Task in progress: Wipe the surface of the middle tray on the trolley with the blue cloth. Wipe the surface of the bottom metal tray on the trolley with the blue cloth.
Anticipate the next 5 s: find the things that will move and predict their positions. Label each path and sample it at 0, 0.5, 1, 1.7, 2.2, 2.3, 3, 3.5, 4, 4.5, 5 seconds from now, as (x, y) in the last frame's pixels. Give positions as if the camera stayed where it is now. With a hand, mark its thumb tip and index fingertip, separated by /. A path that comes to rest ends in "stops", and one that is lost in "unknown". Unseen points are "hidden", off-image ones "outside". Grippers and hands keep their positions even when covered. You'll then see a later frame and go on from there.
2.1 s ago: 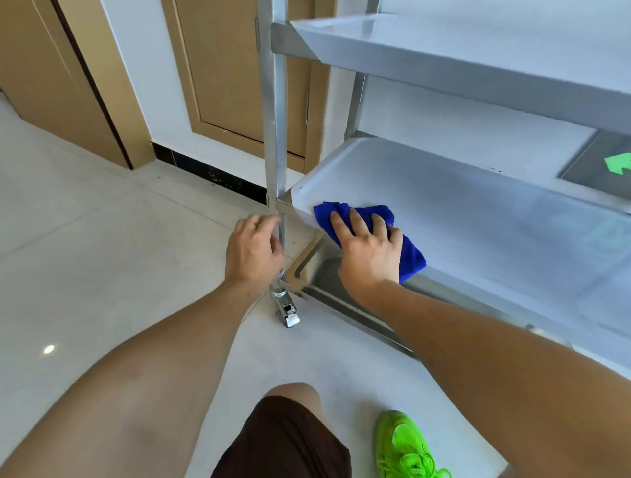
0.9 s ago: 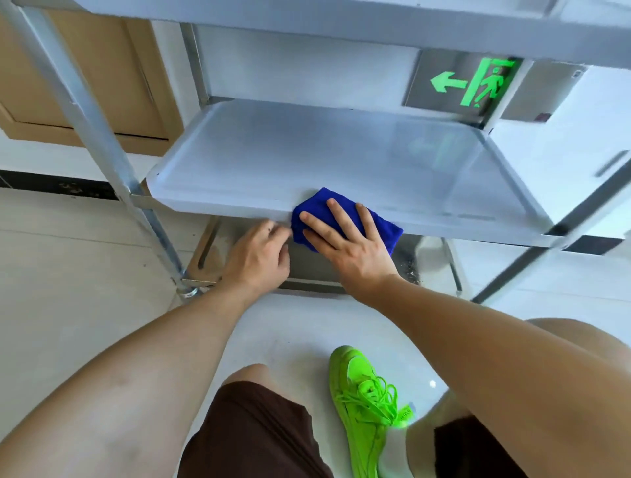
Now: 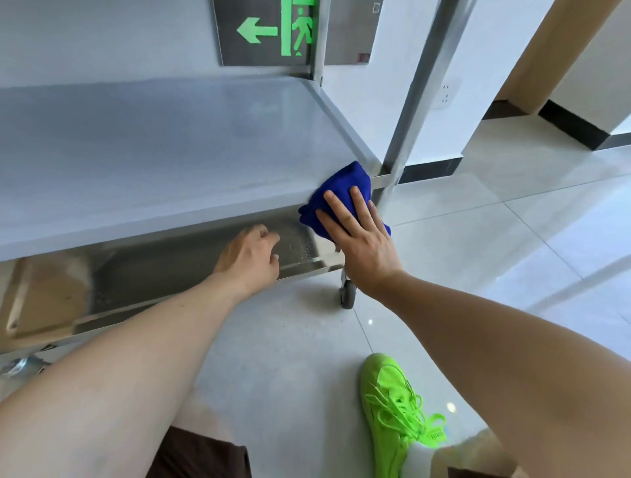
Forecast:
blue cloth: (343, 203) (324, 247) (315, 258) (311, 241) (296, 197) (298, 190) (295, 213) (291, 259) (242, 252) (227, 205) (210, 207)
left hand: (275, 251)/(274, 236) (266, 274)/(261, 265) (278, 256)/(272, 252) (277, 245)/(280, 246) (278, 242)/(279, 246) (281, 241)/(281, 244) (272, 240)/(272, 242) (257, 238)/(259, 239) (193, 265)/(185, 258) (206, 262)/(200, 256) (198, 267)/(191, 266)
right hand: (358, 241)/(324, 207) (345, 268)/(320, 237) (288, 265)/(294, 242) (289, 237)/(290, 221) (275, 193)/(279, 181) (277, 185)/(281, 174) (274, 210)/(274, 197) (269, 252)/(265, 234) (213, 254)/(215, 235) (201, 208)/(206, 196) (195, 206)/(187, 196)

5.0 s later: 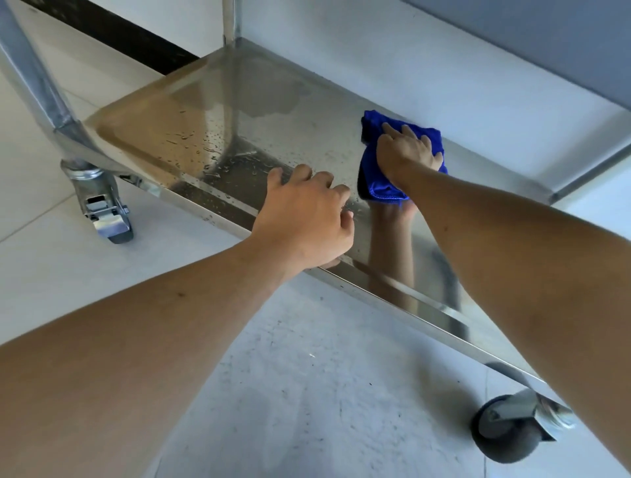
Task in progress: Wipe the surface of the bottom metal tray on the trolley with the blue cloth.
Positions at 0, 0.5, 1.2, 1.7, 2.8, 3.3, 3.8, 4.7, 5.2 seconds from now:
blue cloth: (400, 158) (403, 244) (326, 205) (320, 132) (273, 180) (192, 178) (217, 123) (254, 101) (222, 104)
left hand: (346, 213)/(334, 206) (339, 206)/(328, 214) (215, 169)/(183, 145) (189, 164)/(166, 140) (201, 165)/(186, 138) (114, 145)/(87, 110) (153, 133)/(151, 120) (181, 124)/(166, 114) (160, 110)/(144, 92)
right hand: (389, 141)/(383, 126) (382, 224)/(380, 194) (291, 180)/(297, 154) (288, 107)/(298, 95) (234, 152)/(244, 131) (138, 151)/(134, 116) (175, 99)/(182, 76) (233, 80)/(234, 68) (183, 76)/(188, 54)

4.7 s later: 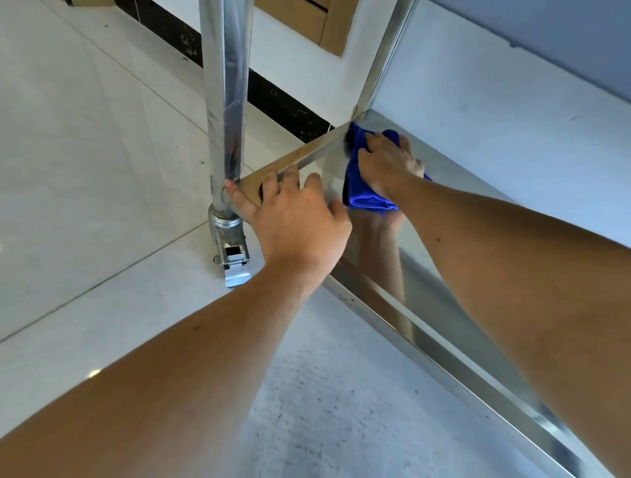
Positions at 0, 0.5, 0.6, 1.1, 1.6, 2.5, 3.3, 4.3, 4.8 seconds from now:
blue cloth: (379, 169) (356, 173) (367, 171) (378, 181) (464, 216) (623, 317) outside (320, 206) (316, 253)
left hand: (332, 196)/(314, 181) (324, 184)/(306, 162) (327, 186)/(304, 171) (301, 197)/(286, 187) (394, 238)/(382, 229) (567, 370)/(526, 327) (581, 377)/(536, 361) (225, 248)/(234, 207) (249, 216)/(261, 178)
right hand: (367, 150)/(365, 137) (332, 145)/(336, 124) (350, 146)/(353, 133) (368, 161)/(367, 148) (452, 197)/(456, 185) (617, 298)/(608, 288) outside (288, 176)/(296, 156) (272, 235)/(288, 196)

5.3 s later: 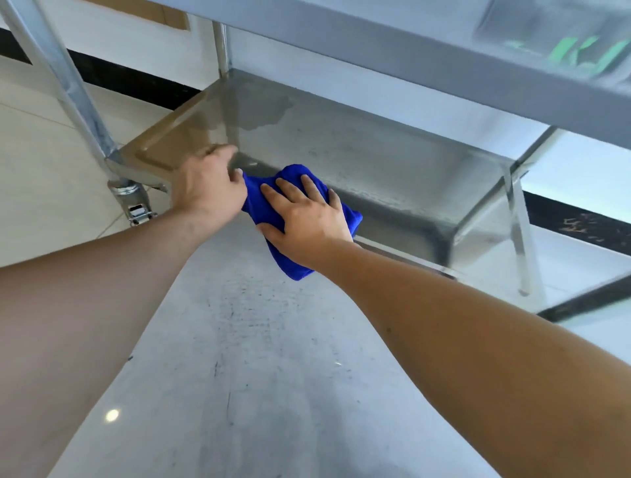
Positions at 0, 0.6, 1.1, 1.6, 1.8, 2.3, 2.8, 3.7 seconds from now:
blue cloth: (299, 217) (443, 253) (526, 274) (534, 352) outside hidden hidden hidden
left hand: (236, 168)/(233, 146) (379, 186)/(373, 163) (464, 217)/(455, 196) (456, 318)/(433, 274) (565, 248)/(498, 193) unknown
right hand: (261, 220)/(266, 184) (406, 262)/(417, 220) (482, 286)/(504, 239) (543, 340)/(508, 315) outside/(580, 261) unknown

